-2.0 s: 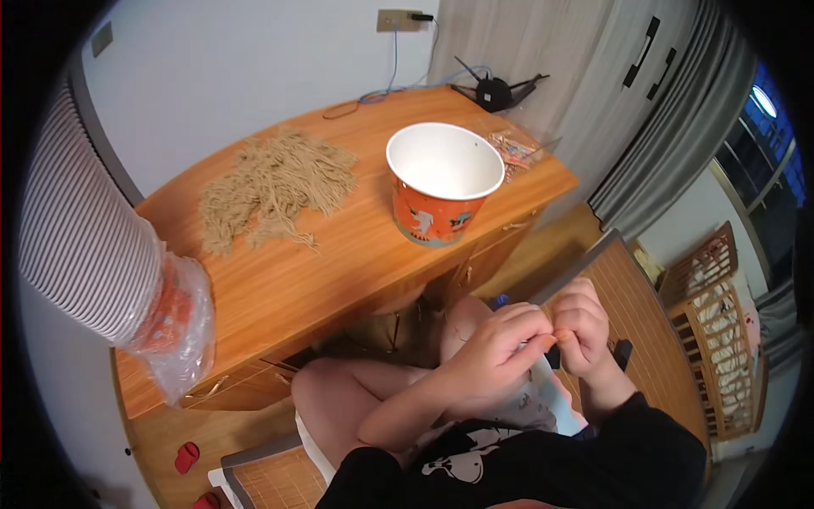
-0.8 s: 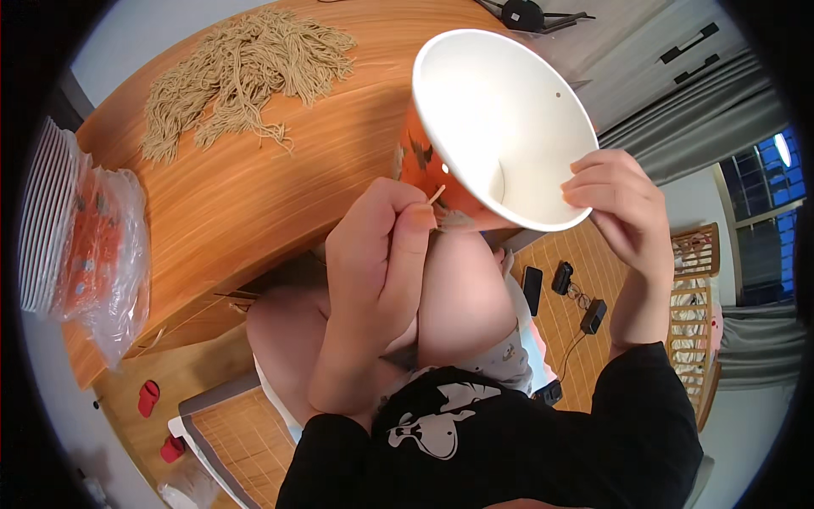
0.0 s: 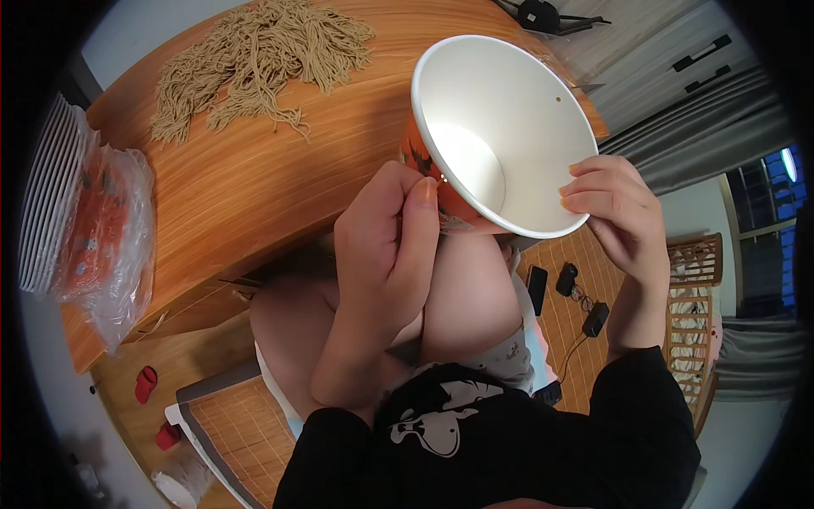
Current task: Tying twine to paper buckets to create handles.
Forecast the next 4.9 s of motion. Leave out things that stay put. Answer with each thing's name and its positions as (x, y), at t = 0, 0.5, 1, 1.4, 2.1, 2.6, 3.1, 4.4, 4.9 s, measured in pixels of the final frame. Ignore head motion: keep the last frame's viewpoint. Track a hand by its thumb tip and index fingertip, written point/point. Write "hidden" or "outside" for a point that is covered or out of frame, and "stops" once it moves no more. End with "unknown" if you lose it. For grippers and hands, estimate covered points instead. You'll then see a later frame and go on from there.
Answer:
orange paper bucket: (493, 143) (478, 131) (464, 114) (481, 107) (481, 107) (427, 89) (435, 92) (414, 89) (404, 87)
piece of twine: (440, 182) (443, 175) (446, 168) (456, 127) (472, 176) (485, 200) (474, 219) hidden (447, 169)
left hand: (424, 189)/(425, 211) (436, 177)/(431, 196) (434, 166)/(431, 182) (405, 169)/(396, 165) (467, 198)/(475, 188) (467, 194)/(472, 174) (463, 197)/(461, 171) (430, 180)/(421, 166) (444, 185)/(436, 170)
right hand: (576, 214)/(570, 201) (581, 171)/(551, 163) (488, 148)/(467, 124) (527, 92)/(521, 76) (457, 224)/(498, 197) (492, 231)/(508, 201) (469, 260)/(484, 244) (450, 174)/(457, 153) (467, 186)/(476, 171)

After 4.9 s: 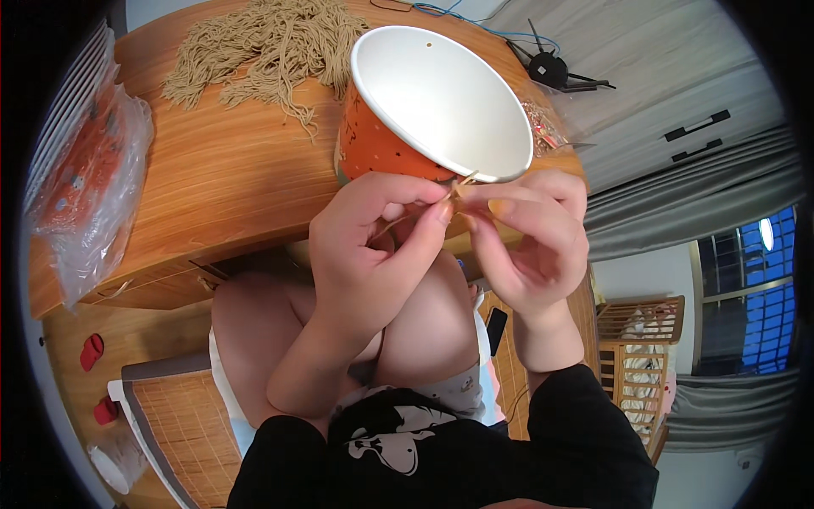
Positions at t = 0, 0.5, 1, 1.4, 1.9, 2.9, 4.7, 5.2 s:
piece of twine: (448, 197) (427, 217) (425, 226) (444, 226) (465, 202) (454, 197) (458, 195) (476, 199)
left hand: (440, 212)/(436, 196) (431, 222)/(433, 205) (437, 235)/(443, 204) (454, 245)/(450, 200) (449, 221)/(450, 201) (436, 215)/(443, 188) (437, 209)/(432, 197) (454, 224)/(467, 182)
right hand: (463, 217)/(479, 204) (466, 228)/(468, 207) (477, 225)/(478, 215) (481, 222)/(503, 221) (482, 199)/(513, 164) (467, 198)/(534, 178) (466, 193)/(515, 197) (496, 202)/(564, 213)

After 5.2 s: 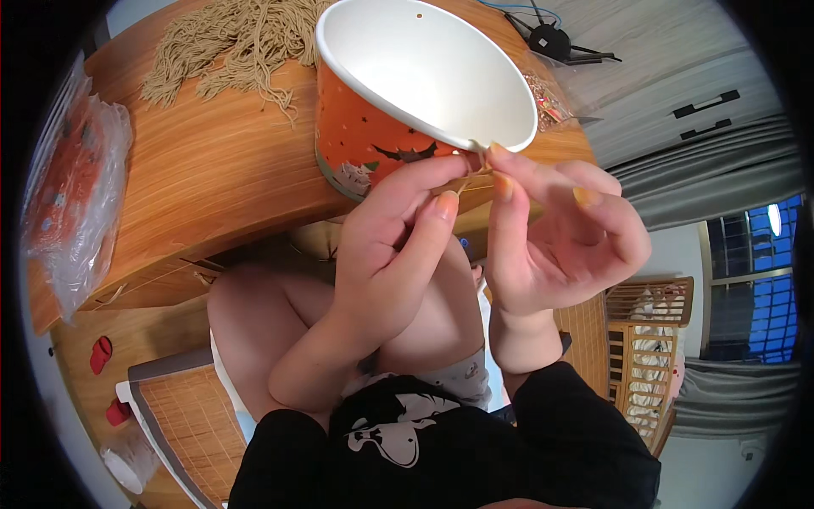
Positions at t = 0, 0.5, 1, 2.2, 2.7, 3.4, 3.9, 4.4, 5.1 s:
orange paper bucket: (415, 94) (408, 92) (405, 96) (451, 107) (453, 108) (464, 109) (460, 108) (500, 137) (486, 221)
piece of twine: (468, 178) (469, 182) (468, 192) (463, 219) (470, 238) (460, 269) (447, 278) (609, 269) (451, 98)
left hand: (445, 207)/(458, 160) (455, 210)/(467, 160) (449, 205)/(465, 164) (431, 209)/(452, 188) (448, 232)/(469, 224) (447, 212)/(469, 210) (472, 214)/(433, 156) (484, 234)/(378, 91) (378, 173)/(411, 148)
right hand: (492, 182)/(571, 194) (474, 201)/(535, 189) (456, 222)/(511, 207) (453, 246)/(468, 225) (443, 302)/(432, 303) (426, 368)/(418, 371) (416, 370)/(410, 370) (685, 329)/(643, 312) (603, 227)/(571, 188)

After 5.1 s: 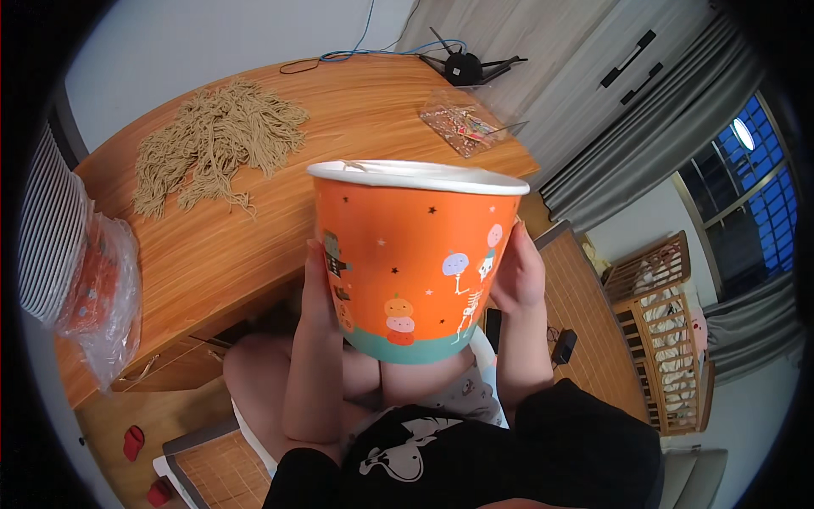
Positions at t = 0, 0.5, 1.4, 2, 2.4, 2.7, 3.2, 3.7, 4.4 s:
orange paper bucket: (412, 255) (369, 218) (338, 175) stops
piece of twine: (360, 167) (473, 184) (417, 206) (427, 221) (436, 202) (412, 211) (403, 221) (409, 202) (372, 228)
left hand: (316, 243)/(347, 214) (291, 281)/(284, 192) (416, 346)/(379, 320) (335, 248)/(370, 248) (381, 268)/(378, 263) (390, 280)/(383, 279) (382, 289)/(371, 285) (368, 286)/(362, 275) (311, 238)/(304, 239)
right hand: (520, 224)/(482, 201) (452, 283)/(440, 227) (436, 296)/(399, 256) (446, 298)/(423, 301) (431, 282)/(446, 236) (393, 290)/(431, 240) (392, 289)/(381, 247) (384, 284)/(376, 260) (373, 198)/(355, 158)

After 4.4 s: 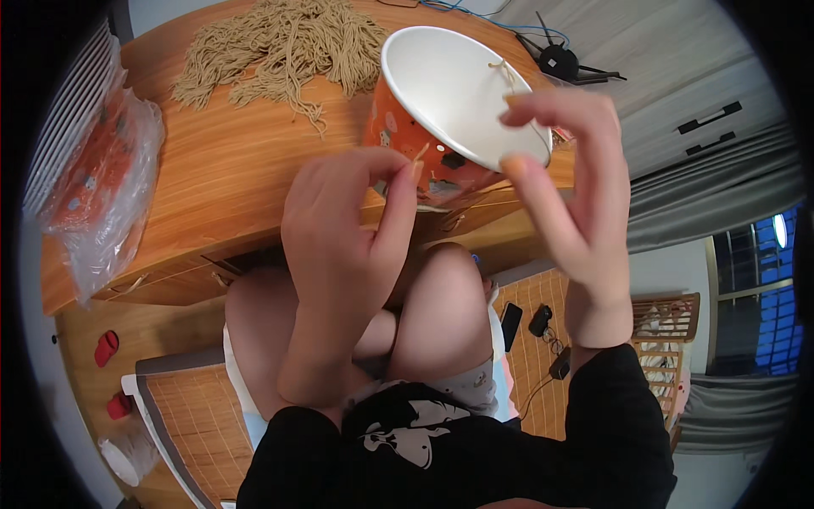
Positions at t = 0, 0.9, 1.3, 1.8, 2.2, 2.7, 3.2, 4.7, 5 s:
piece of twine: (490, 191) (480, 199) (490, 193) (490, 196) (443, 183) (502, 195) (529, 197) (516, 151) (504, 121)
left hand: (406, 178)/(402, 176) (424, 179)/(420, 184) (422, 170)/(420, 172) (426, 166)/(419, 161) (420, 166)/(422, 155) (439, 193)/(438, 187) (446, 203)/(451, 194) (423, 184)/(431, 172) (418, 182)/(417, 166)
right hand: (513, 159)/(517, 106) (495, 128)/(493, 84) (484, 127)/(473, 81) (468, 129)/(439, 102) (476, 206)/(472, 184) (428, 240)/(466, 212) (474, 266)/(493, 251) (456, 213)/(496, 203) (470, 181)/(508, 167)

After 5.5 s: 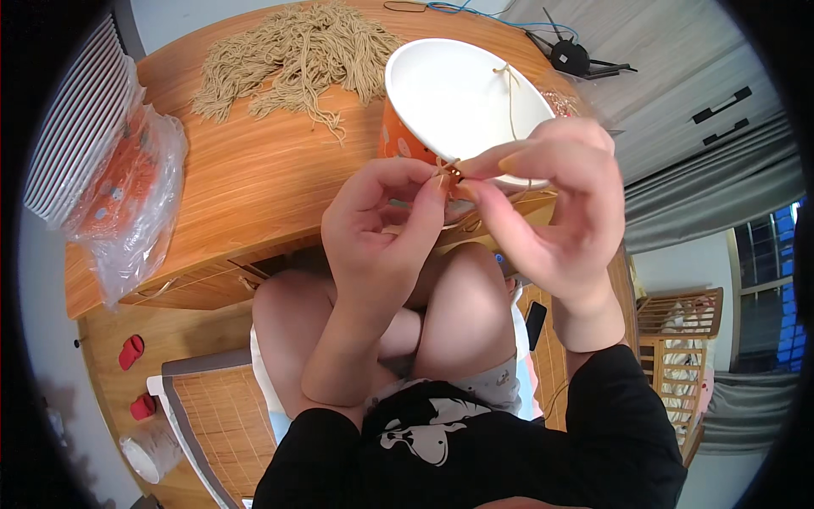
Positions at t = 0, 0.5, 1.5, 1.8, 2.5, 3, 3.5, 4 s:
piece of twine: (513, 127) (511, 98) (512, 127) (510, 128) (512, 133) (508, 124) (512, 130) (509, 147)
left hand: (435, 192)/(428, 173) (442, 194)/(436, 179) (445, 201)/(434, 186) (446, 202)/(439, 189) (445, 200)/(441, 187) (444, 193)/(443, 186) (450, 198)/(445, 191) (447, 195)/(463, 172)
right hand: (478, 185)/(495, 162) (479, 176)/(494, 150) (473, 193)/(510, 201) (471, 193)/(511, 203) (474, 198)/(508, 199) (484, 181)/(519, 184) (473, 201)/(518, 186) (478, 210)/(526, 212)

